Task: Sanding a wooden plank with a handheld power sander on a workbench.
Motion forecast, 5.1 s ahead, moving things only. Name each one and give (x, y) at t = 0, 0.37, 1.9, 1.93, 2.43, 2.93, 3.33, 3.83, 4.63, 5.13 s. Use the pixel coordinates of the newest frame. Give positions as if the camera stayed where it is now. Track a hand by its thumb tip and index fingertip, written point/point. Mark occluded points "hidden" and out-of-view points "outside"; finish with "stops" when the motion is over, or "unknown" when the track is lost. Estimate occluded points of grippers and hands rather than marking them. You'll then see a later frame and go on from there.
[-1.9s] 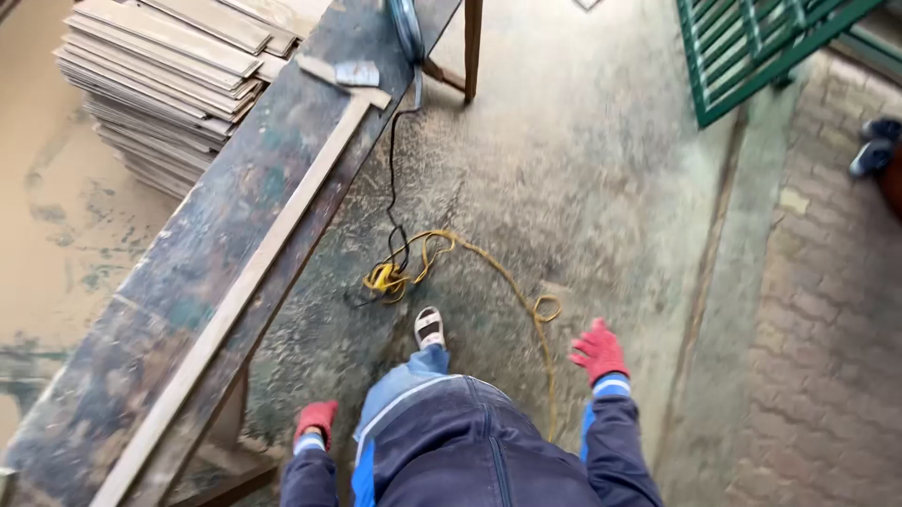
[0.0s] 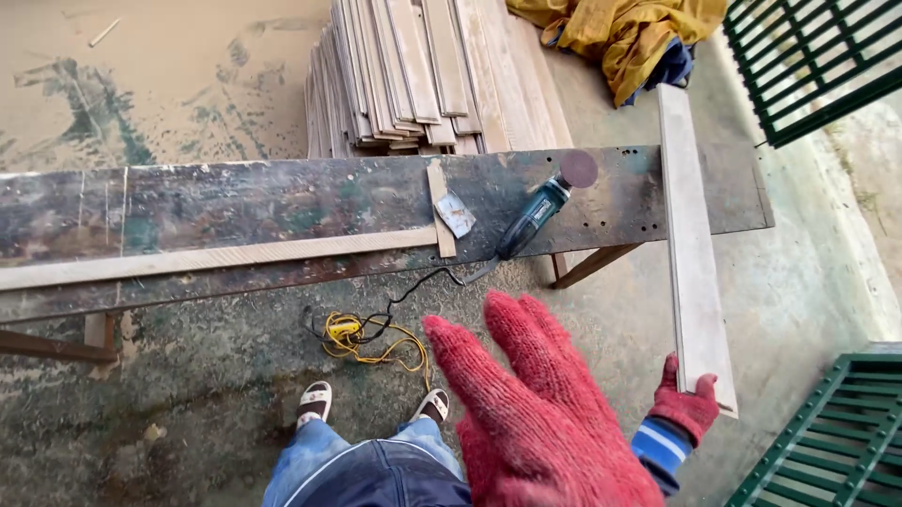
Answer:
wide pale wooden plank: (693, 246) (652, 342) (197, 312) (234, 305) (186, 284) (209, 265) (220, 270) (184, 288) stops
teal handheld power sander: (543, 210) (543, 210) (543, 210) (543, 210) (543, 210) (543, 210) (543, 210) (551, 235) (434, 304) (264, 313)
right hand: (684, 426)/(662, 402) outside unknown

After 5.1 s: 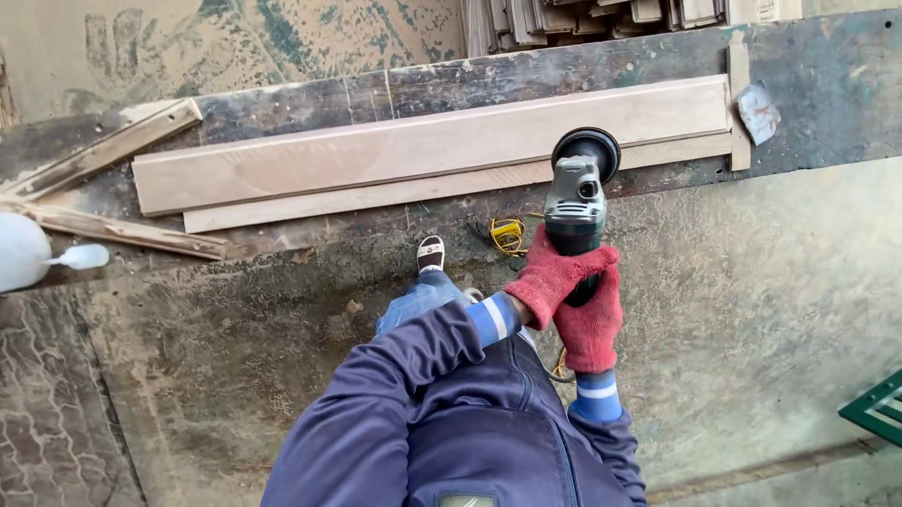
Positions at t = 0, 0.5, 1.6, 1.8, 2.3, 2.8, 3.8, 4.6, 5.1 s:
teal handheld power sander: (576, 221) (609, 260) (537, 236) (523, 234) (458, 208) (461, 213) (463, 209) (382, 211) (336, 201)
left hand: (617, 250)/(584, 227) (589, 264)/(591, 248) (467, 234)/(485, 223) (430, 237)/(448, 233) (405, 226)/(408, 209) (425, 217)/(424, 208) (401, 217)/(408, 208) (271, 218)/(293, 214) (201, 208)/(235, 214)
right hand: (549, 287)/(595, 263) (549, 360)/(561, 303) (408, 312)/(451, 279) (358, 298)/(413, 266) (351, 280)/(382, 251) (374, 276)/(406, 251) (355, 272)/(387, 252) (255, 286)/(285, 257) (218, 284)/(245, 250)

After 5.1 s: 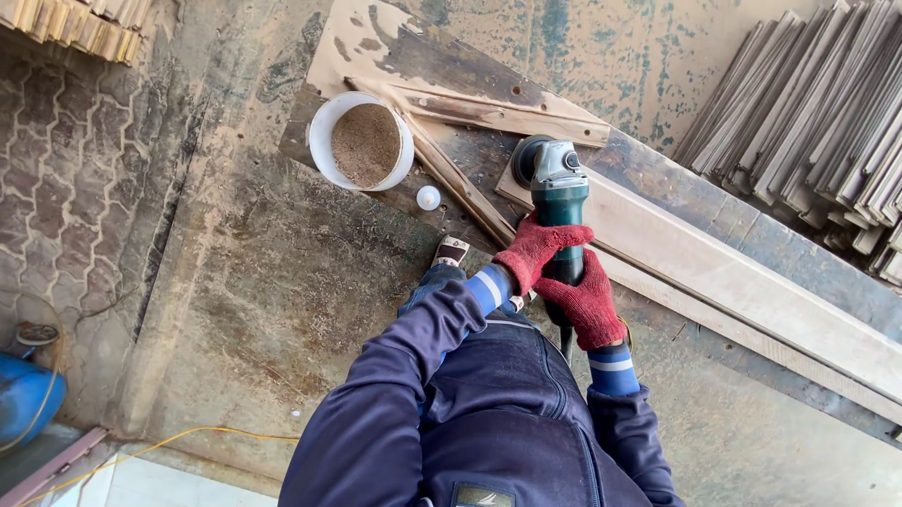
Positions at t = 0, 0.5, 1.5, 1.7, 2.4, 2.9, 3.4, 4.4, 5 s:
teal handheld power sander: (558, 211) (536, 218) (551, 219) (558, 223) (675, 277) (683, 275) (564, 210) (729, 323) (701, 303)
left hand: (598, 231)/(577, 228) (582, 234)/(558, 231) (589, 235)/(569, 224) (590, 243)/(570, 225) (694, 311)/(671, 285) (694, 309)/(672, 282) (595, 233)/(573, 217) (746, 356)/(721, 326) (722, 342)/(695, 311)
right hand: (523, 285)/(554, 263) (518, 298)/(549, 267) (528, 296)/(558, 269) (533, 299)/(561, 274) (625, 326)/(648, 327) (630, 322)/(652, 325) (531, 285)/(563, 261) (678, 366)/(698, 369) (650, 349)/(672, 351)

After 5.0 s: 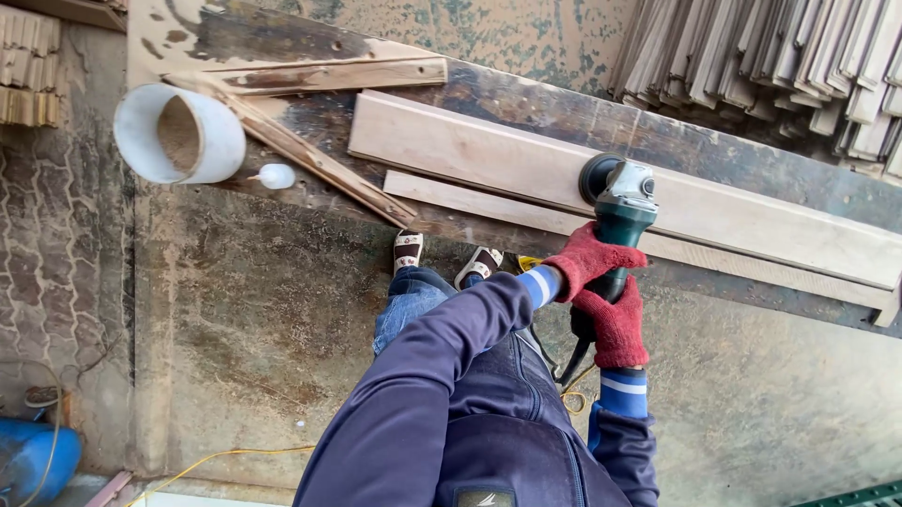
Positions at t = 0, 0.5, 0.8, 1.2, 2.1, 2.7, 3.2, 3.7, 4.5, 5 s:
teal handheld power sander: (620, 227) (483, 190) (471, 195) (597, 239) (407, 209) (591, 236) (496, 220) (582, 226) (422, 168) (540, 199)
left hand: (646, 262)/(622, 236) (509, 213)/(494, 195) (504, 214)/(489, 200) (619, 271)/(599, 245) (442, 227)/(432, 225) (606, 269)/(591, 245) (526, 240)/(509, 222) (608, 257)/(590, 233) (454, 182)/(441, 172) (571, 221)/(553, 204)
right hand: (577, 288)/(605, 285) (450, 269)/(484, 246) (448, 272)/(481, 245) (548, 299)/(579, 293) (396, 290)/(432, 255) (537, 301)/(567, 296) (466, 296)/(501, 269) (537, 289)/(568, 280) (411, 255)/(442, 217) (504, 270)/(534, 253)

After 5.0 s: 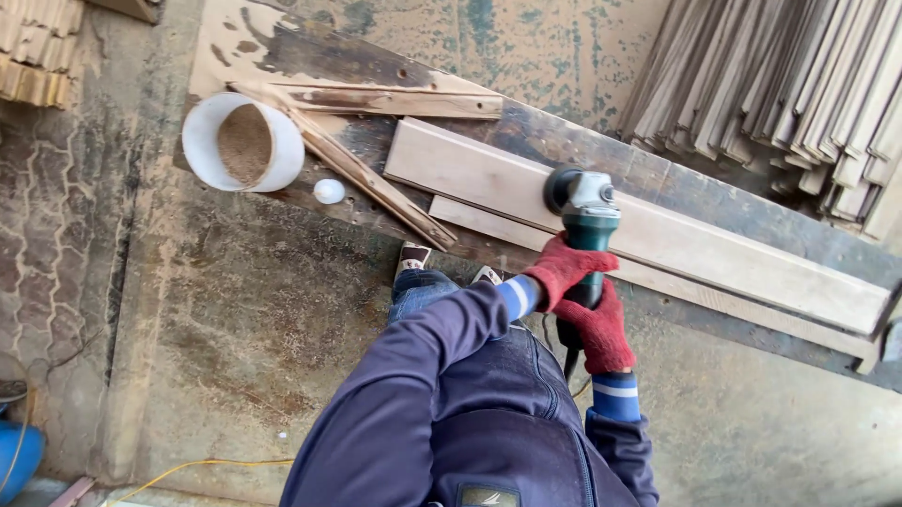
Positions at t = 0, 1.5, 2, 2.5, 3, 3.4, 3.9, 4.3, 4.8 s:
teal handheld power sander: (588, 238) (491, 224) (646, 275) (505, 222) (513, 225) (645, 283) (565, 248) (456, 209) (572, 238)
left hand: (616, 263)/(594, 243) (525, 240)/(504, 228) (663, 309)/(641, 282) (539, 241)/(518, 225) (547, 245)/(529, 229) (663, 317)/(640, 292) (594, 276)/(572, 254) (492, 225)/(472, 214) (600, 267)/(581, 245)
right hand: (550, 302)/(576, 288) (483, 303)/(511, 263) (589, 323)/(615, 323) (473, 297)/(505, 270) (483, 300)/(517, 273) (583, 332)/(610, 329) (527, 314)/(557, 295) (446, 299)/(475, 259) (527, 311)/(559, 294)

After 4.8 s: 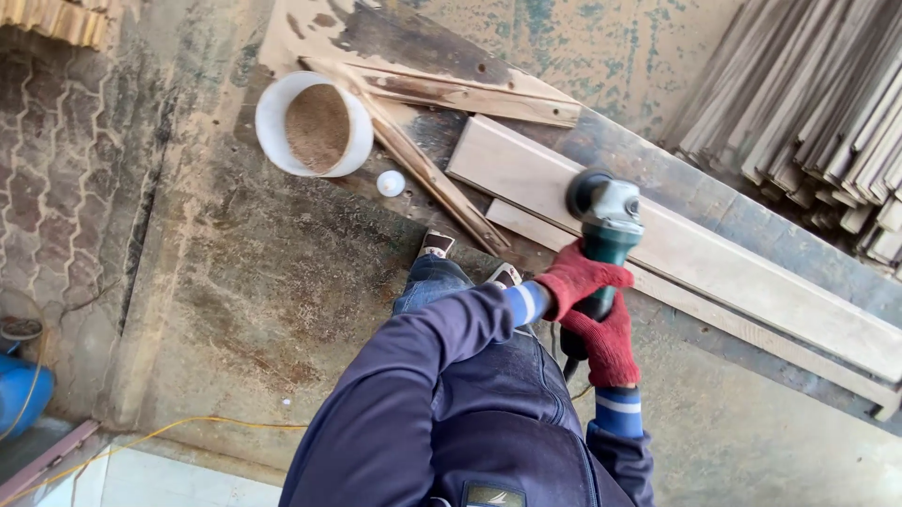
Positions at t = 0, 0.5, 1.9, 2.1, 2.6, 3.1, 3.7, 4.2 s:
teal handheld power sander: (606, 246) (632, 260) (532, 222) (589, 223) (544, 235) (656, 296) (512, 196) (613, 236)
left hand: (631, 280)/(611, 255) (655, 295)/(634, 267) (567, 244)/(550, 228) (616, 250)/(593, 227) (577, 259)/(557, 242) (675, 333)/(650, 301) (544, 217)/(522, 205) (646, 261)/(623, 240)
right hand: (552, 314)/(584, 301) (577, 320)/(607, 310) (516, 306)/(544, 278) (550, 300)/(576, 281) (520, 315)/(549, 283) (592, 343)/(620, 337) (495, 285)/(523, 248) (569, 305)/(597, 288)

